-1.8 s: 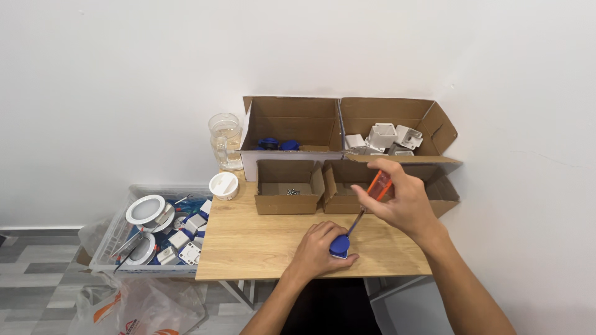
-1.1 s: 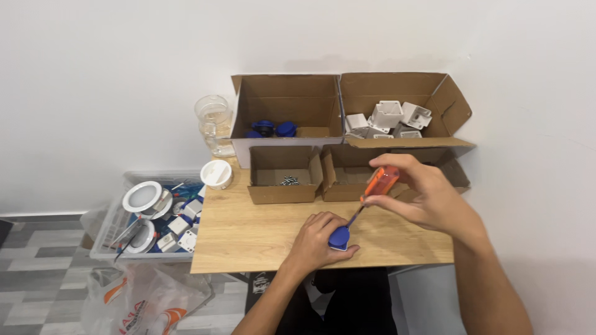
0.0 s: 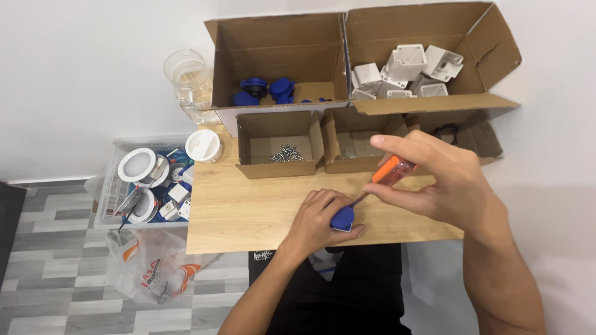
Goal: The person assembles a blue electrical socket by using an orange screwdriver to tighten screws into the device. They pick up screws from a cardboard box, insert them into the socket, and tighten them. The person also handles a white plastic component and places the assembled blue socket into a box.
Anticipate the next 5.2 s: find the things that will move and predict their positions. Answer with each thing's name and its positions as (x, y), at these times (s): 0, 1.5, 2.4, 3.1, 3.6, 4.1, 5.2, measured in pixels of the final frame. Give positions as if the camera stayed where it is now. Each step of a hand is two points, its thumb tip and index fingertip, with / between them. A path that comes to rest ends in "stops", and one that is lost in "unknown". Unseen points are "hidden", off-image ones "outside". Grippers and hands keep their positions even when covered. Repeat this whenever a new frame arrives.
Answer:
orange-handled screwdriver: (382, 179) (395, 180) (382, 182) (393, 185) (419, 138) (343, 131) (360, 132)
blue socket with white housing: (343, 219) (342, 218) (343, 217) (342, 214) (340, 211) (335, 202) (334, 196)
left hand: (366, 227)/(351, 203) (365, 227)/(352, 203) (364, 226)/(351, 203) (361, 224)/(348, 202) (364, 225)/(336, 194) (352, 201)/(335, 187) (359, 211)/(335, 184)
right hand: (363, 184)/(376, 142) (359, 181)/(386, 158) (362, 193)/(386, 161) (377, 177)/(411, 157) (441, 137)/(489, 120) (361, 138)/(377, 126) (382, 137)/(404, 127)

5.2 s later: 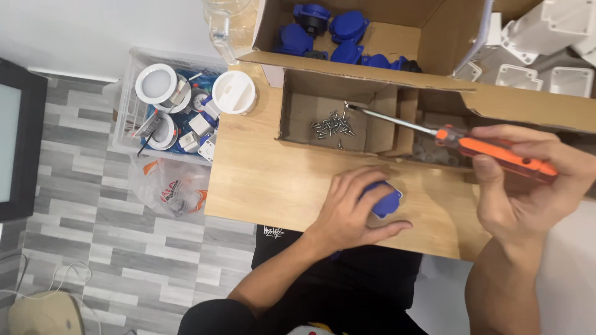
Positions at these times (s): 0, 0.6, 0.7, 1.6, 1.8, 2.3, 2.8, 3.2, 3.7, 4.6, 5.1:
orange-handled screwdriver: (452, 139) (526, 194) (525, 191) (534, 171) (542, 177) (546, 184) (547, 206) (554, 245) (553, 249) (511, 227) (502, 210)
blue socket with white housing: (382, 199) (375, 208) (375, 208) (375, 208) (375, 208) (375, 208) (375, 208) (379, 213) stops
small metal screw: (346, 105) (363, 139) (361, 138) (365, 129) (367, 134) (364, 146) (369, 168) (396, 226) (426, 239) (429, 242) (427, 244)
left hand: (409, 229)/(389, 190) (373, 140)/(361, 114) (371, 131)/(364, 112) (361, 131)/(362, 128) (362, 138)/(364, 136) (361, 150)/(362, 147) (364, 162)/(367, 163) (386, 219)/(395, 206) (391, 238)/(401, 195) (409, 244)/(403, 202) (410, 241)/(402, 202)
right hand: (484, 155)/(530, 155) (585, 217)/outside (581, 215)/outside (593, 197)/outside outside outside outside outside/(588, 216) (572, 249)/outside (499, 227)/(574, 184) (458, 171)/(530, 159)

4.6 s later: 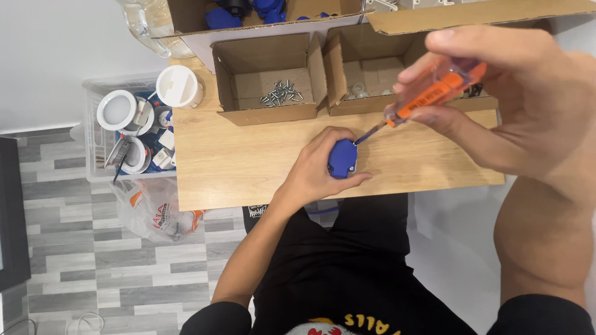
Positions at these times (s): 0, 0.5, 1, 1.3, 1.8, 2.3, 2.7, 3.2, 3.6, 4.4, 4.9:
orange-handled screwdriver: (414, 104) (406, 94) (411, 100) (408, 97) (404, 96) (397, 116) (402, 110) (415, 118) (410, 121) (408, 110) (410, 117)
right hand: (412, 113)/(440, 37) (364, 74)/(404, 31) (422, 112)/(387, 28) (404, 114)/(397, 45) (370, 73)/(407, 40) (416, 122)/(388, 67) (384, 129)/(422, 58) (375, 82)/(450, 52) (430, 130)/(408, 71) (344, 96)/(411, 59) (395, 132)/(402, 82)

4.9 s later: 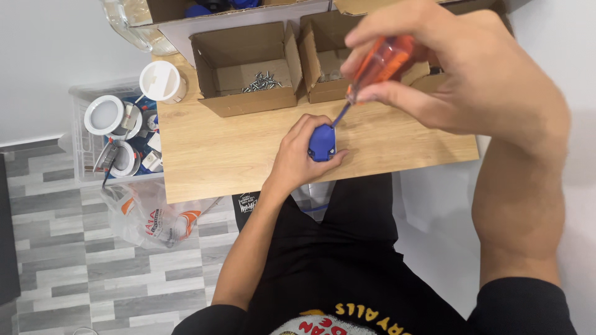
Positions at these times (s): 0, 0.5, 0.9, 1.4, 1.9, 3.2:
orange-handled screwdriver: (368, 76) (364, 77) (371, 89) (360, 81) (354, 84) (364, 102)
right hand: (358, 94)/(355, 41) (327, 50)/(364, 22) (382, 87)/(354, 34) (344, 52)/(376, 44) (355, 74)/(332, 37) (385, 101)/(355, 75)

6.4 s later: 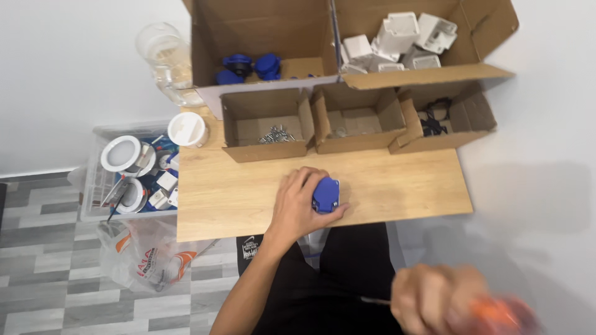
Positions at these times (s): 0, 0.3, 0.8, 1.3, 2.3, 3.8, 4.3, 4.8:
orange-handled screwdriver: (456, 312) (404, 257) (383, 235) (388, 232) (371, 236) (359, 230) (345, 228) (385, 231)
blue socket with white housing: (326, 195) (325, 195) (331, 207) (344, 220) (324, 221) (318, 208) (303, 208) (245, 242)
left hand: (348, 209)/(328, 179) (337, 218)/(321, 177) (331, 232)/(328, 211) (337, 297)/(324, 192) (324, 238)/(324, 217) (324, 239)/(298, 172) (296, 225)/(307, 211) (232, 261)/(244, 199)
right hand: (477, 330)/(442, 304) (388, 265)/(404, 256) (388, 209)/(369, 191) (352, 249)/(365, 179) (350, 242)/(344, 186) (321, 244)/(341, 182) (341, 220)/(327, 172) (383, 181)/(361, 218)

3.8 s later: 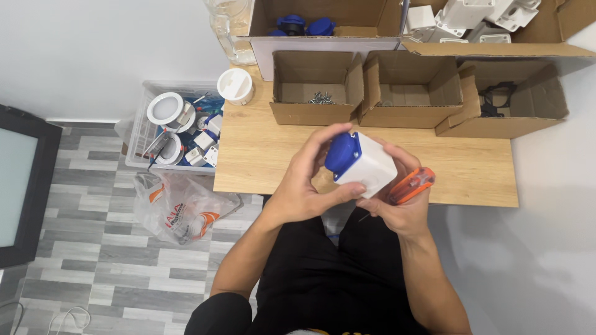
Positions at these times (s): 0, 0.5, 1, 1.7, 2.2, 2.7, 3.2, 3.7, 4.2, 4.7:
orange-handled screwdriver: (399, 193) (382, 191) (421, 204) (425, 179) (431, 183) (410, 159) (369, 163) (366, 161) (359, 160) (363, 154)
blue socket with white housing: (360, 164) (344, 163) (288, 181) (169, 127) (205, 107) (197, 102) hidden hidden hidden hidden
blue and black socket insert: (291, 25) (291, 25) (291, 25) (291, 25) (291, 25) (291, 25) (291, 25) (288, 27) (286, 28) (322, 29)
left hand: (365, 192)/(348, 123) (337, 177)/(356, 157) (274, 196)/(292, 141) (163, 117)/(168, 117) (191, 107)/(196, 111) (175, 92)/(178, 92) outside (354, 42)/(315, 10) (338, 39)/(314, 18) (314, 27)/(308, 25)
right hand: (357, 202)/(388, 143) (382, 181)/(371, 135) (428, 153)/(397, 189) (450, 140)/(415, 176) (462, 147)/(426, 177) (445, 143)/(424, 151) (394, 170)/(395, 159) (390, 169)/(386, 164) (386, 166)/(383, 162) (393, 162)/(385, 155)

